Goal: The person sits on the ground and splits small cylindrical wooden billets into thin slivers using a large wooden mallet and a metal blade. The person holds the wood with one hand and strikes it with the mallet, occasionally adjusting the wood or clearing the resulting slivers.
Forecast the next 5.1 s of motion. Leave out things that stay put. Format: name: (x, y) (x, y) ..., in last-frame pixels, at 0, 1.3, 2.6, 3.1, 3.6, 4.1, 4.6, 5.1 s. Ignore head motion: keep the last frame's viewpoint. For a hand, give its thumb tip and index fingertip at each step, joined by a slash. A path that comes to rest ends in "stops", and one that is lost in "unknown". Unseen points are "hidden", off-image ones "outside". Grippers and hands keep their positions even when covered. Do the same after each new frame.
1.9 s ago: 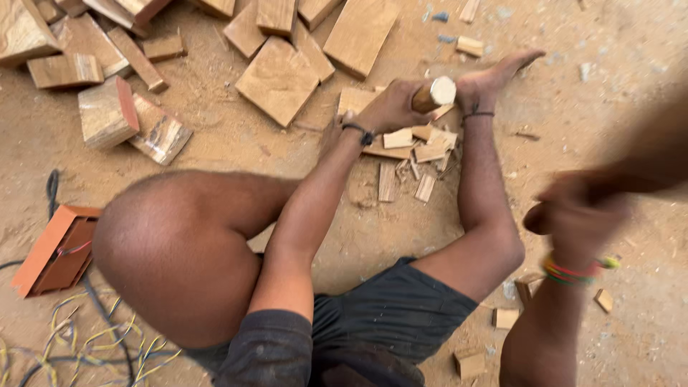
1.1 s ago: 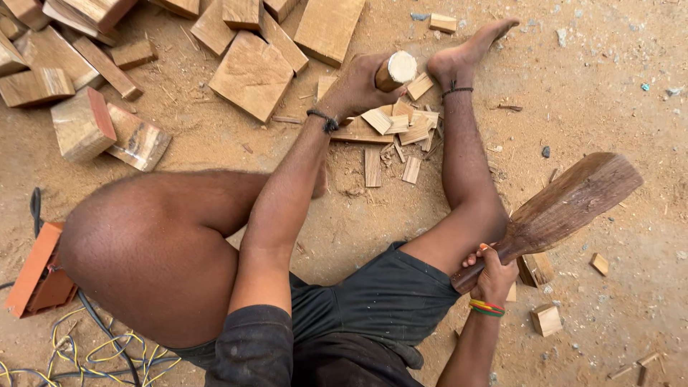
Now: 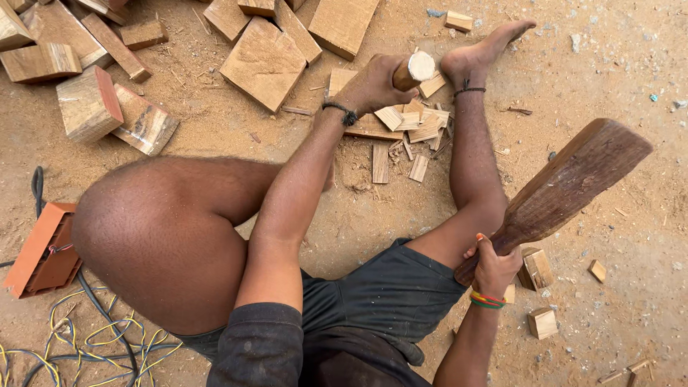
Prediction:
large wooden mallet: (564, 191) hidden (416, 217) (377, 225) stops
chisel with round wooden handle: (412, 72) (416, 76) (385, 55) (351, 65) (357, 69) (359, 66) (366, 67) (405, 80)
small wooden billet: hidden hidden hidden (352, 105) (358, 104) (364, 104) (366, 102) hidden
bunch of thin wood slivers: (417, 121) (417, 121) (417, 121) (419, 124) (415, 128) (425, 139) stops
left hand: (413, 98)/(413, 77) (416, 101)/(419, 70) (407, 68)/(401, 48) (377, 70)/(360, 56) (376, 75)/(364, 51) (382, 77)/(365, 51) (381, 78)/(370, 49) (418, 95)/(414, 64)
right hand: (480, 236)/(487, 237) (628, 225)/(676, 213) (430, 264)/(444, 254) (374, 119)/(380, 94) (397, 140)/(411, 114) (364, 124)/(362, 104) (359, 120)/(363, 105) (387, 243)/(400, 230)

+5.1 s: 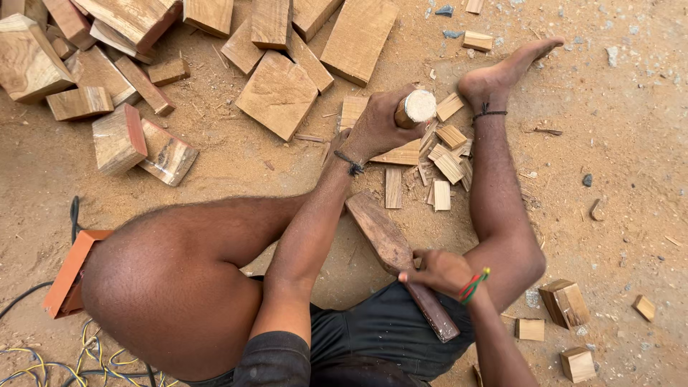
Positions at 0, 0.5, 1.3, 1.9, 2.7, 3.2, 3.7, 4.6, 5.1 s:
large wooden mallet: (394, 255) (397, 254) (643, 258) outside (594, 133) (511, 133) (456, 133) (558, 237) (546, 257)
chisel with round wooden handle: (414, 110) (419, 96) (406, 94) (432, 99) (428, 95) (427, 103) (408, 119) (409, 102) (413, 81)
left hand: (429, 125)/(423, 93) (428, 117)/(425, 93) (420, 114)/(415, 86) (434, 118)/(433, 90) (430, 119)/(429, 89) (430, 125)/(426, 96) (411, 151)/(412, 137) (422, 119)/(416, 92) (421, 94)/(415, 71)
right hand: (402, 273)/(417, 257) (408, 289)/(426, 278) (525, 277)/(545, 260) outside (525, 205)/(541, 204) (662, 237)/outside (465, 214)/(492, 186) (474, 264)/(480, 259) (487, 278)/(488, 278)

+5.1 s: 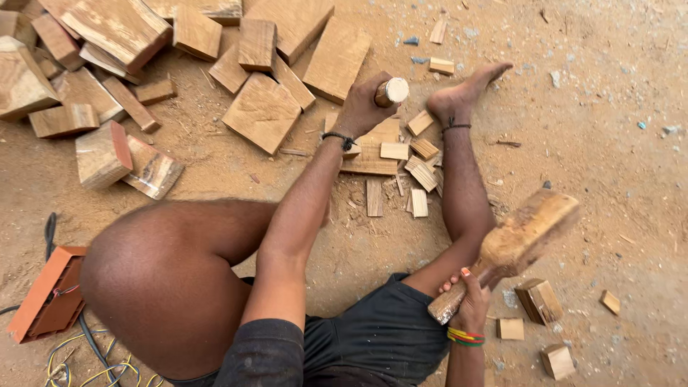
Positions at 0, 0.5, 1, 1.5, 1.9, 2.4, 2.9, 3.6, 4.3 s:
large wooden mallet: (516, 245) (509, 233) (495, 233) (505, 242) (483, 240) (485, 234) (486, 233) (505, 241) hidden
chisel with round wooden handle: (390, 94) (405, 118) (396, 93) (405, 110) (391, 104) (404, 105) (410, 107) (390, 89) (403, 101)
left hand: (398, 105)/(392, 85) (410, 132)/(411, 109) (411, 114)/(406, 94) (411, 128)/(409, 102) (404, 128)/(402, 105) (410, 129)/(411, 105) (415, 128)/(413, 105) (404, 114)/(400, 85) (410, 122)/(408, 87)
right hand: (467, 272)/(467, 272) (463, 261)/(462, 263) (472, 281)/(470, 279) (477, 292)/(479, 290) (480, 298)/(490, 305) (473, 291)/(479, 304) (472, 289)/(477, 302) (469, 298)/(473, 306) (649, 270)/(667, 265)

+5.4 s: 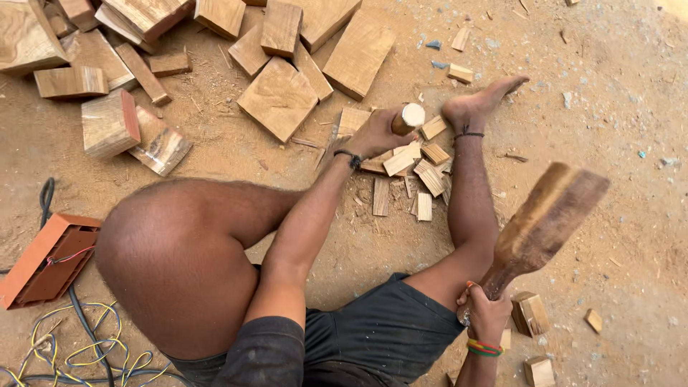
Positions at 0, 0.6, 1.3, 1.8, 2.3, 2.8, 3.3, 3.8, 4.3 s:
large wooden mallet: (541, 231) (543, 231) (536, 230) (554, 226) (620, 264) (533, 194) (466, 140) (619, 200) (464, 140)
chisel with round wooden handle: (407, 119) (416, 117) (403, 99) (409, 103) (411, 103) (419, 109) (402, 113) (404, 107) (389, 135)
left hand: (414, 140)/(412, 118) (419, 139)/(420, 118) (414, 120)/(408, 96) (423, 125)/(418, 95) (422, 125)/(415, 101) (423, 132)/(419, 103) (412, 130)/(412, 101) (414, 134)/(408, 108) (393, 143)/(396, 126)
right hand: (472, 280)/(475, 281) (480, 277)/(478, 277) (479, 272)/(480, 275) (484, 268)/(486, 272) (641, 257)/(661, 260) (602, 229)/(629, 231) (467, 222)/(488, 220) (582, 189)/(585, 190) (455, 222)/(473, 213)

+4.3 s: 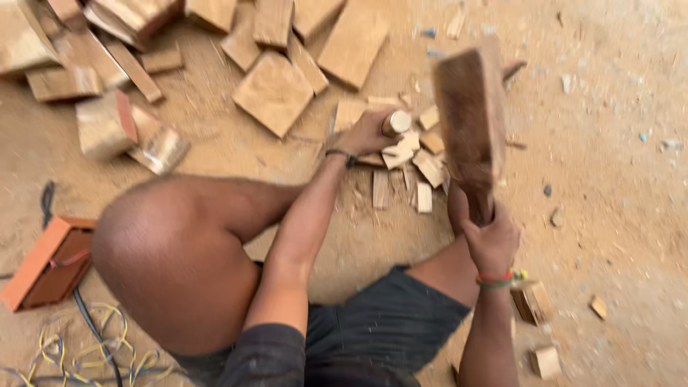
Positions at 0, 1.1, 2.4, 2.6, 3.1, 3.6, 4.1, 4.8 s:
large wooden mallet: (473, 127) (527, 190) hidden hidden (440, 124) (560, 207) (557, 203) (582, 177)
chisel with round wooden handle: (396, 124) (417, 104) (416, 102) (416, 108) (391, 120) (401, 96) (405, 101) (410, 101)
left hand: (400, 131)/(403, 114) (420, 125)/(421, 100) (418, 124)/(420, 96) (419, 129)/(422, 99) (397, 136)/(400, 118) (414, 115)/(411, 94) (411, 124)/(410, 101) (415, 123)/(414, 98)
right hand: (463, 211)/(481, 202) (465, 246)/(470, 248) (640, 230)/(659, 228) (594, 213)/(616, 211) (459, 224)/(481, 208) (490, 253)/(492, 257) (490, 249)/(492, 252) (504, 237)/(511, 238)

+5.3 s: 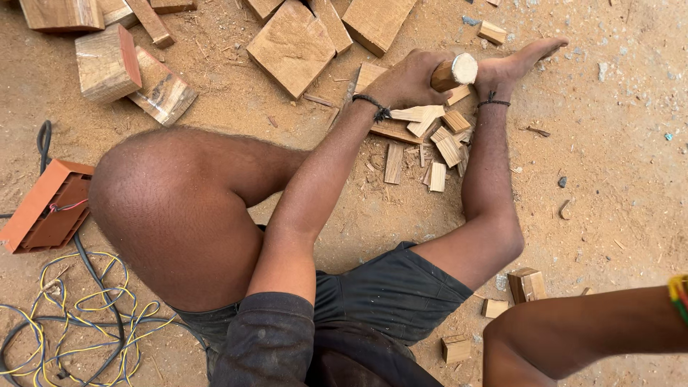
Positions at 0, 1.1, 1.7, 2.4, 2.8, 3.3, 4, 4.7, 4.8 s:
large wooden mallet: hidden (676, 256) (684, 260) (506, 76) (660, 103) (483, 151) (509, 301) (488, 324) hidden
chisel with round wooden handle: (454, 73) (456, 81) (455, 80) (440, 78) (435, 73) (400, 112) (454, 55) (445, 60) (443, 44)
left hand: (451, 99)/(457, 70) (450, 106)/(457, 79) (452, 105)/(461, 75) (440, 104)/(452, 70) (441, 95)/(444, 62) (412, 126)/(413, 96) (489, 70)/(479, 53) (479, 66)/(461, 51) (476, 48)/(459, 30)
right hand: (647, 233)/(669, 231) outside outside (511, 178)/(539, 173) (539, 172)/(555, 180) (472, 224)/(499, 216) (460, 320)/(456, 328) (533, 226)/(554, 227) (470, 175)/(496, 160)

